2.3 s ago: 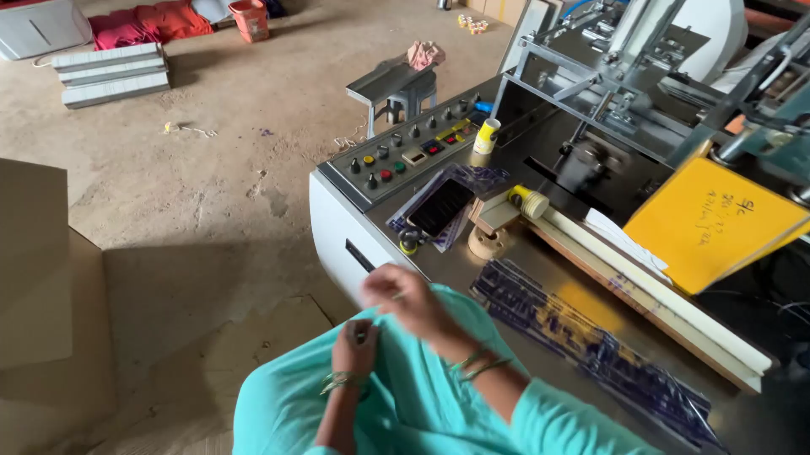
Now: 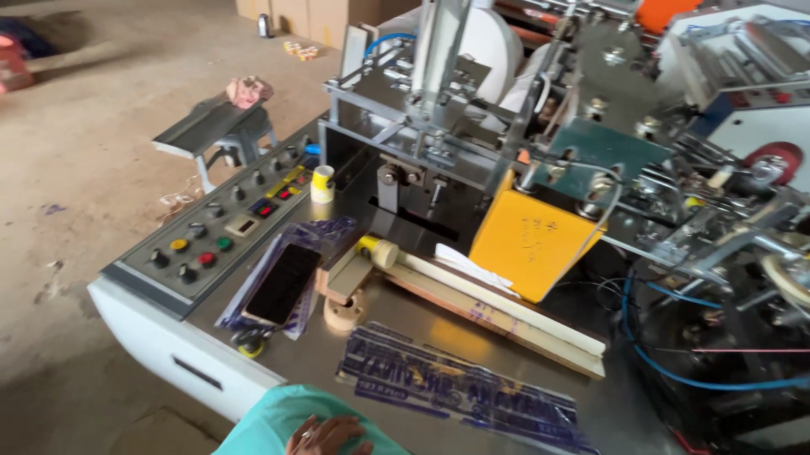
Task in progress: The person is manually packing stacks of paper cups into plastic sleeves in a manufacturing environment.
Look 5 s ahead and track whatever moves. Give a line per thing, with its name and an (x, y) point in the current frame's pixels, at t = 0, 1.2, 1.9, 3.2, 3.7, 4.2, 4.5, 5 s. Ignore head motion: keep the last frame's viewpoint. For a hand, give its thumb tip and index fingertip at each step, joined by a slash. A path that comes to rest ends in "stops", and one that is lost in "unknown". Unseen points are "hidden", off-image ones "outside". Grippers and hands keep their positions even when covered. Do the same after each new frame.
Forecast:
left hand: (366, 441)/(358, 425) (395, 376)/(379, 355) (381, 366)/(373, 345) unknown

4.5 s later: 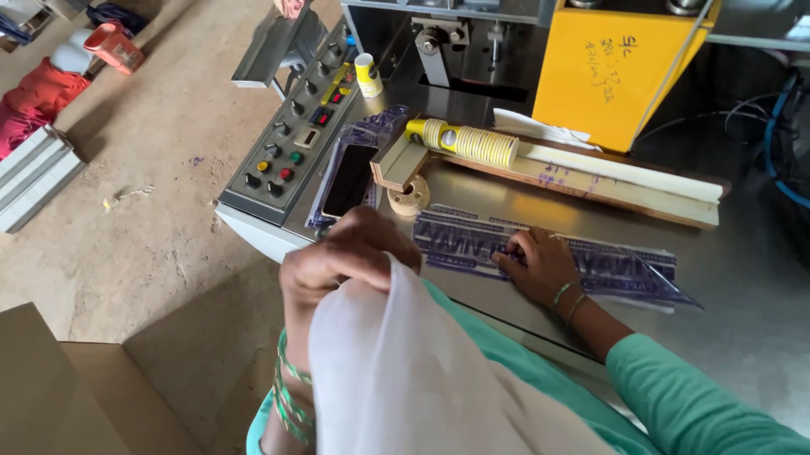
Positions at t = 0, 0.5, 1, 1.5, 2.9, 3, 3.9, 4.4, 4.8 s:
clear plastic sleeve with purple print: (544, 257) (544, 257) (544, 257) (544, 257) (529, 246) (529, 250) (532, 245) stops
left hand: (404, 307)/(400, 284) (447, 227)/(435, 217) (447, 235)/(425, 225) (445, 234)/(420, 223) (416, 225)/(415, 232) (412, 227)/(410, 232) (422, 233)/(404, 233) (420, 232)/(414, 238) (425, 227)/(412, 235)
right hand: (496, 259)/(513, 253) (487, 253)/(506, 248) (484, 250)/(503, 245) (483, 249)/(500, 242) (484, 251)/(501, 248) stops

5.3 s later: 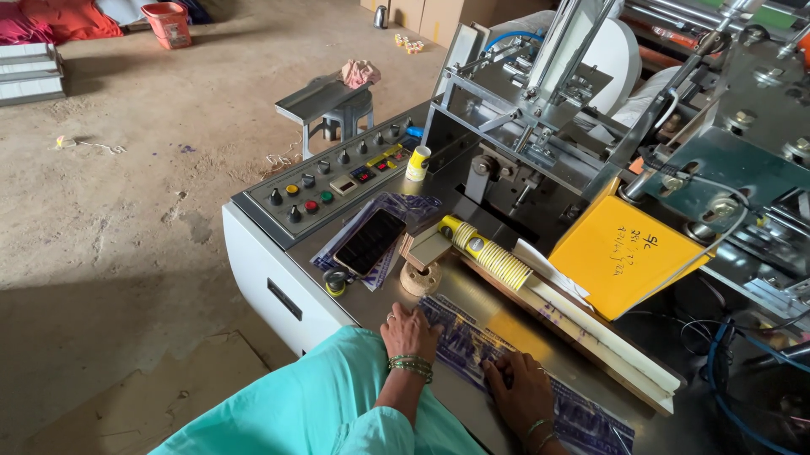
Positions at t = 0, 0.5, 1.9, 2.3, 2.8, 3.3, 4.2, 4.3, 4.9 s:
clear plastic sleeve with purple print: (521, 374) (521, 374) (522, 376) (525, 376) (523, 375) (507, 373) (457, 328) (452, 328) (523, 382)
left hand: (441, 325)/(417, 318) (420, 321)/(412, 314) (420, 323)/(420, 321) (435, 320)/(440, 315) (450, 328)/(445, 323) (458, 339)/(446, 338) (485, 361)/(481, 334) (473, 343)/(472, 334) (432, 325)/(436, 319)
right hand: (486, 365)/(503, 372) (486, 365)/(503, 371) (486, 365)/(503, 371) (486, 365)/(503, 372) (484, 364)/(501, 370) (473, 343)/(478, 352) (497, 339)/(484, 339) (496, 336)/(484, 337) (490, 347)/(481, 351)

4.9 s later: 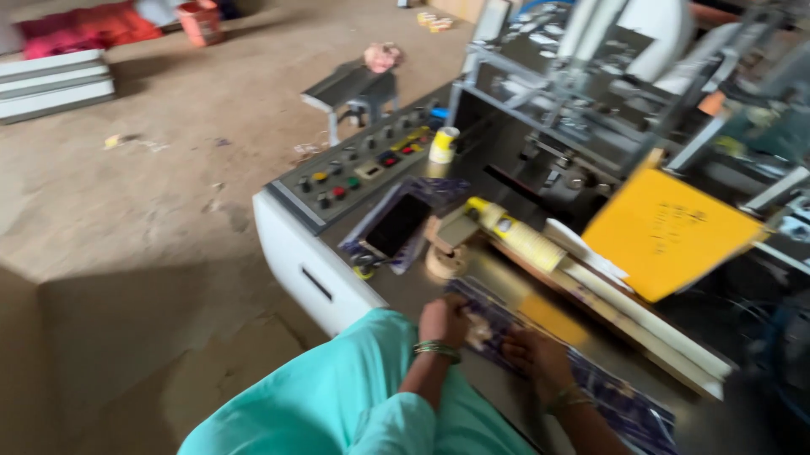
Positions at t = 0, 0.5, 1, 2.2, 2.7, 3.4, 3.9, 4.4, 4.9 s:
clear plastic sleeve with purple print: (557, 364) (545, 367) (549, 363) (530, 349) (526, 352) (516, 338) (525, 342) (535, 356) (535, 351)
left hand: (462, 308)/(466, 301) (483, 328)/(466, 325) (501, 347)/(483, 334) (454, 305)/(456, 305) (472, 297)/(464, 299) (463, 284)/(464, 290) (459, 282)/(462, 286) (456, 295)/(452, 296) (456, 293)/(454, 301)
right hand: (523, 329)/(513, 333) (510, 333)/(502, 337) (507, 335)/(505, 343) (480, 389)/(486, 398) (570, 402)/(584, 382) (564, 388)/(575, 367) (571, 399)/(581, 379) (601, 402)/(607, 401) (602, 399)/(609, 401)

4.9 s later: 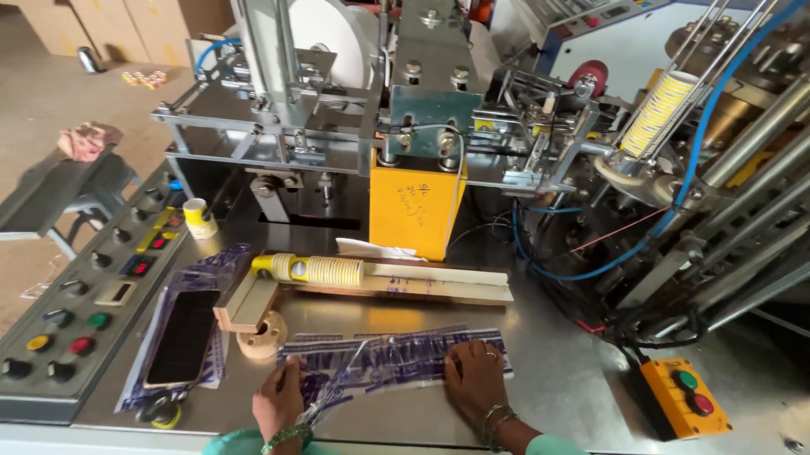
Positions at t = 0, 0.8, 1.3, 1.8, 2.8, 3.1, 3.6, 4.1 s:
stack of yellow paper cups: (658, 116) (647, 112) (652, 90) (659, 58) (392, 277) (388, 280) stops
right hand: (448, 361)/(454, 358) (598, 142)/(676, 124) unknown

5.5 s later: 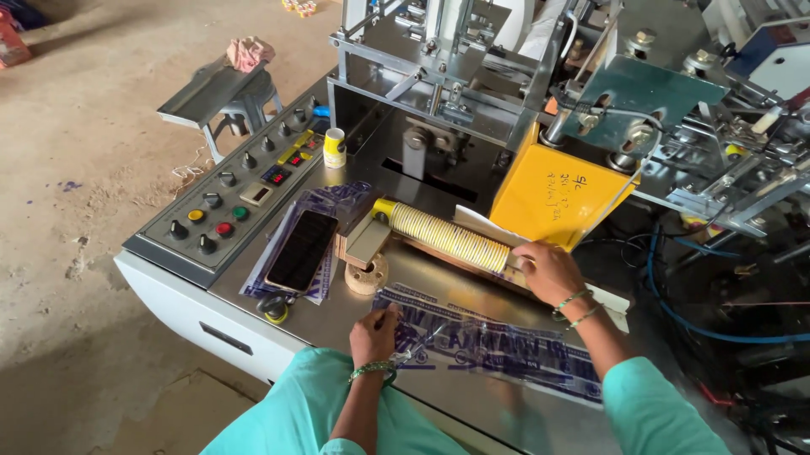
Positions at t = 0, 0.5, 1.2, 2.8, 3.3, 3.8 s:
clear plastic sleeve with purple print: (481, 344) (472, 342) (464, 338) hidden hidden (524, 417)
stack of yellow paper cups: (418, 224) (418, 227) (417, 240) hidden hidden (503, 424)
stack of yellow paper cups: (482, 253) (473, 252) (432, 258) hidden hidden hidden
short stack of yellow paper cups: (521, 264) (555, 283) stops
right hand: (522, 262)/(517, 254) (478, 274)/(486, 235) (412, 204)/(388, 216) unknown

